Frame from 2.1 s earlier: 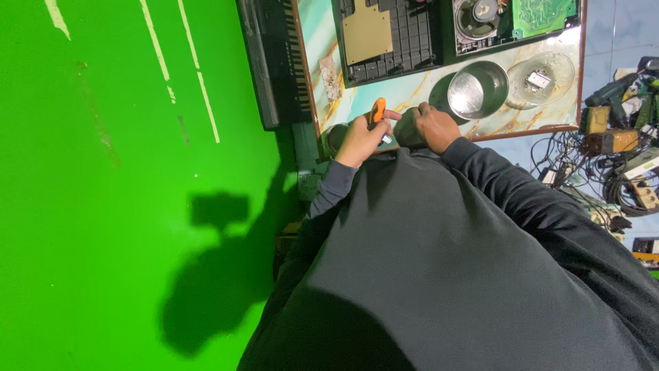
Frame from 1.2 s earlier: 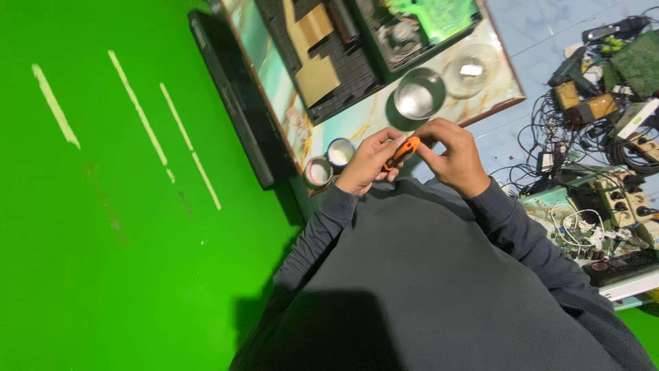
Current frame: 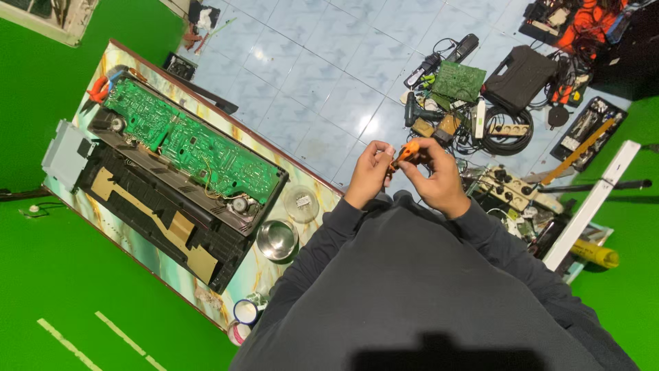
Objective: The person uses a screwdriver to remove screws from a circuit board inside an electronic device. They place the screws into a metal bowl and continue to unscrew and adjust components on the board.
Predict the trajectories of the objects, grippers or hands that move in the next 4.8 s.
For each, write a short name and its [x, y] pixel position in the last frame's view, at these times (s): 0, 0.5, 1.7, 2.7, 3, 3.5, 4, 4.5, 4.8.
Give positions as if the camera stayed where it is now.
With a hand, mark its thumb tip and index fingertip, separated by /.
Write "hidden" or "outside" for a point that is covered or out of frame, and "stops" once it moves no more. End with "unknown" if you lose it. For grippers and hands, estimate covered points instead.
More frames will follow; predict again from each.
orange and black screwdriver: [405, 155] [408, 147] outside outside outside outside outside outside outside
left hand: [390, 150]/[392, 153] [378, 141]/[376, 144] outside outside outside outside outside outside outside
right hand: [403, 166]/[407, 150] [391, 161]/[392, 152] outside outside outside outside outside outside outside

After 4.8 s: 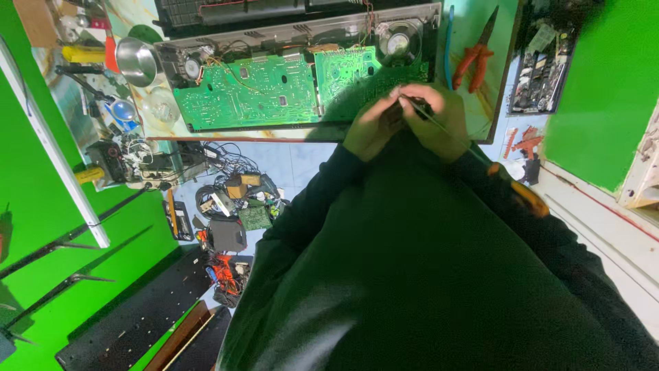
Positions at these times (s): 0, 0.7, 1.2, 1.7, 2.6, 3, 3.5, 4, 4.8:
orange and black screwdriver: [494, 169] [465, 170] [449, 184] [462, 118] [449, 73] [424, 82] [413, 73] [411, 70] [460, 112]
long green circuit board with yellow wire: [247, 93] [247, 93] [247, 93] [258, 79] [245, 76] [221, 66] [201, 43] [210, 48] [228, 57]
shorter green circuit board: [366, 78] [366, 78] [366, 78] [383, 80] [390, 69] [375, 61] hidden hidden [402, 48]
left hand: [390, 94]/[405, 91] [376, 93]/[390, 90] [362, 91]/[377, 89] [306, 103]/[311, 105] [286, 90]/[295, 101] [266, 67]/[275, 78] [269, 50]/[276, 52] [330, 74]/[324, 71] [379, 87]/[377, 88]
right hand: [402, 100]/[405, 89] [385, 98]/[384, 86] [375, 101]/[375, 90] [409, 102]/[401, 91] [407, 96]/[394, 103] [396, 85]/[384, 72] [391, 80]/[390, 56] [393, 76]/[386, 59] [418, 81]/[398, 76]

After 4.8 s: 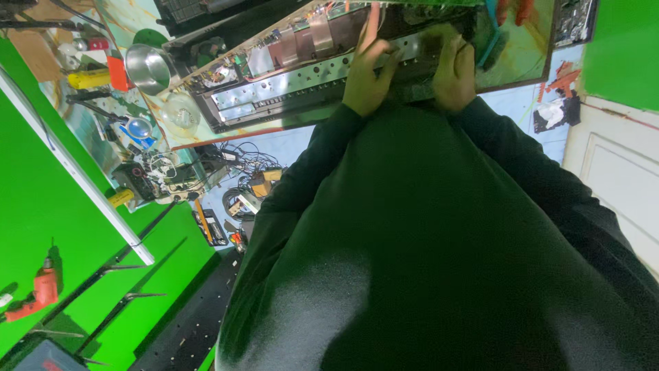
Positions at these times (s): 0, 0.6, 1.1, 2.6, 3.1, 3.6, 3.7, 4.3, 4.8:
orange and black screwdriver: [495, 65] [547, 97] [551, 74] [546, 75] [544, 74] [540, 74] [540, 75] [539, 77] [539, 85]
long green circuit board with yellow wire: [247, 45] [256, 45] [253, 59] [259, 51] [260, 51] [255, 49] [256, 50] [254, 49] [260, 40]
shorter green circuit board: [427, 3] [439, 9] [446, 18] [456, 11] hidden hidden hidden hidden hidden
left hand: [398, 52]/[395, 54] [404, 52]/[401, 47] [404, 55]/[396, 55] [398, 47]/[402, 44] [397, 47]/[399, 42] [395, 47]/[397, 41] [396, 48]/[397, 42] [400, 46]/[400, 44] [393, 39]/[389, 16]
right hand: [447, 38]/[422, 36] [429, 59]/[430, 58] [430, 55]/[433, 53] [423, 55]/[427, 48] [423, 54]/[425, 49] [422, 51]/[424, 46] [421, 52]/[424, 46] [422, 57]/[424, 51] [436, 46]/[437, 41]

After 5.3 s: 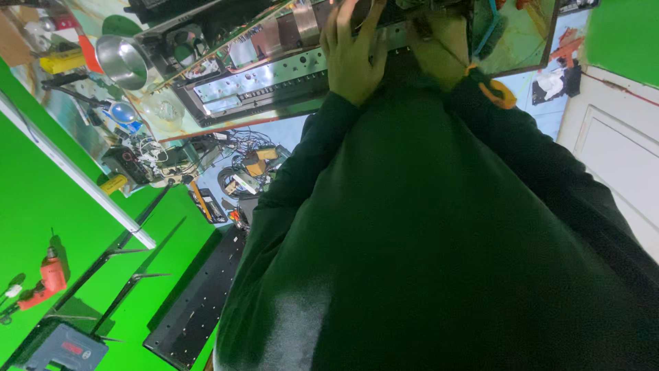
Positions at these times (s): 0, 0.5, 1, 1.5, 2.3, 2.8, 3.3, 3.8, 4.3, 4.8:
orange and black screwdriver: [474, 72] [459, 81] [450, 67] [422, 55] [397, 31] [411, 20] [407, 19] [409, 30] [403, 31] [395, 28]
long green circuit board with yellow wire: [237, 36] [234, 38] [232, 42] [239, 29] [232, 15] [234, 32] [230, 27] [224, 45] [223, 38] [216, 38]
shorter green circuit board: [412, 3] [396, 3] [398, 2] outside outside outside outside outside outside outside
left hand: [382, 34]/[376, 4] [382, 39]/[383, 9] [393, 44]/[389, 11] [415, 51]/[412, 19] [386, 34]/[390, 12] [387, 34]/[378, 1] [395, 26]/[388, 1] [397, 34]/[400, 6] [407, 39]/[409, 4] [398, 34]/[398, 9]
right hand: [411, 23]/[414, 23] [408, 26]/[408, 23] [410, 30]/[409, 11] [402, 38]/[400, 12] [411, 50]/[389, 20] [400, 40]/[415, 8] [395, 37]/[417, 6] [395, 49]/[413, 20] [407, 50]/[405, 26] [398, 50]/[395, 25]

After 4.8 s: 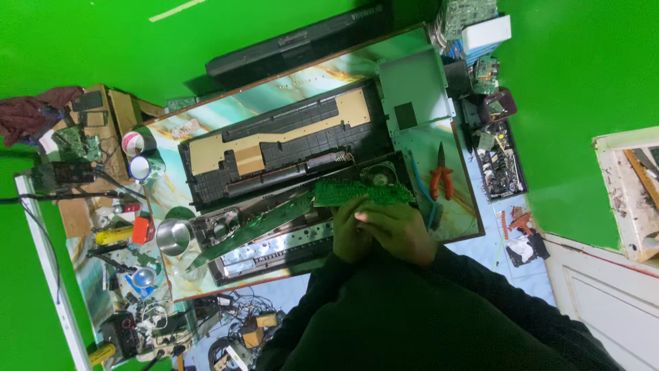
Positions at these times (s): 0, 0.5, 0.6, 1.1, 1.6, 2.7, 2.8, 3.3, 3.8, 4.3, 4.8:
long green circuit board with yellow wire: [257, 229] [262, 225] [262, 225] [267, 227] stops
left hand: [372, 219]/[368, 206] [369, 212]/[362, 197] [369, 213]/[370, 201] [374, 213]/[377, 201] [372, 212]/[374, 197] [375, 216]/[375, 198] [375, 215]/[378, 198] [376, 218]/[378, 211] [379, 216]/[377, 198] stops
right hand: [367, 228]/[360, 215] [364, 219]/[361, 205] [365, 218]/[366, 205] [367, 223]/[365, 208] [369, 222]/[367, 208] [370, 224]/[367, 209] [369, 226]/[368, 212] [371, 228]/[365, 212] [374, 230]/[363, 221] [372, 223]/[372, 210] [378, 218]/[367, 208]

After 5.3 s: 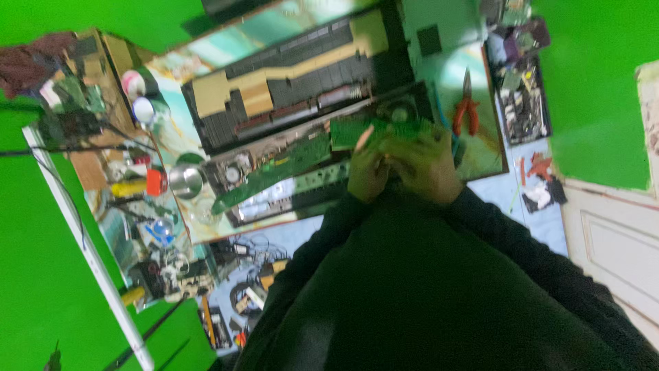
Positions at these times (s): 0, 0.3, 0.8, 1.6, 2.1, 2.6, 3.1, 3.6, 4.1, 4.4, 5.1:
orange and black screwdriver: [388, 157] [393, 161] [397, 191] [356, 274] outside outside outside outside [62, 332] [95, 315] [239, 226]
small metal screw: hidden hidden hidden hidden [272, 355] outside outside outside [67, 346] [122, 333] [277, 279]
left hand: [390, 152]/[394, 133] [390, 162]/[386, 140] [390, 189]/[390, 168] [361, 285]/[353, 273] outside outside outside outside [68, 330]/[82, 333] [103, 317]/[117, 310] [251, 233]/[250, 235]
right hand: [390, 161]/[387, 149] [394, 170]/[391, 156] [398, 203]/[397, 189] [370, 281]/[362, 275] [279, 358]/[283, 360] outside outside outside [71, 348]/[72, 346] [125, 335]/[128, 334] [276, 283]/[280, 283]

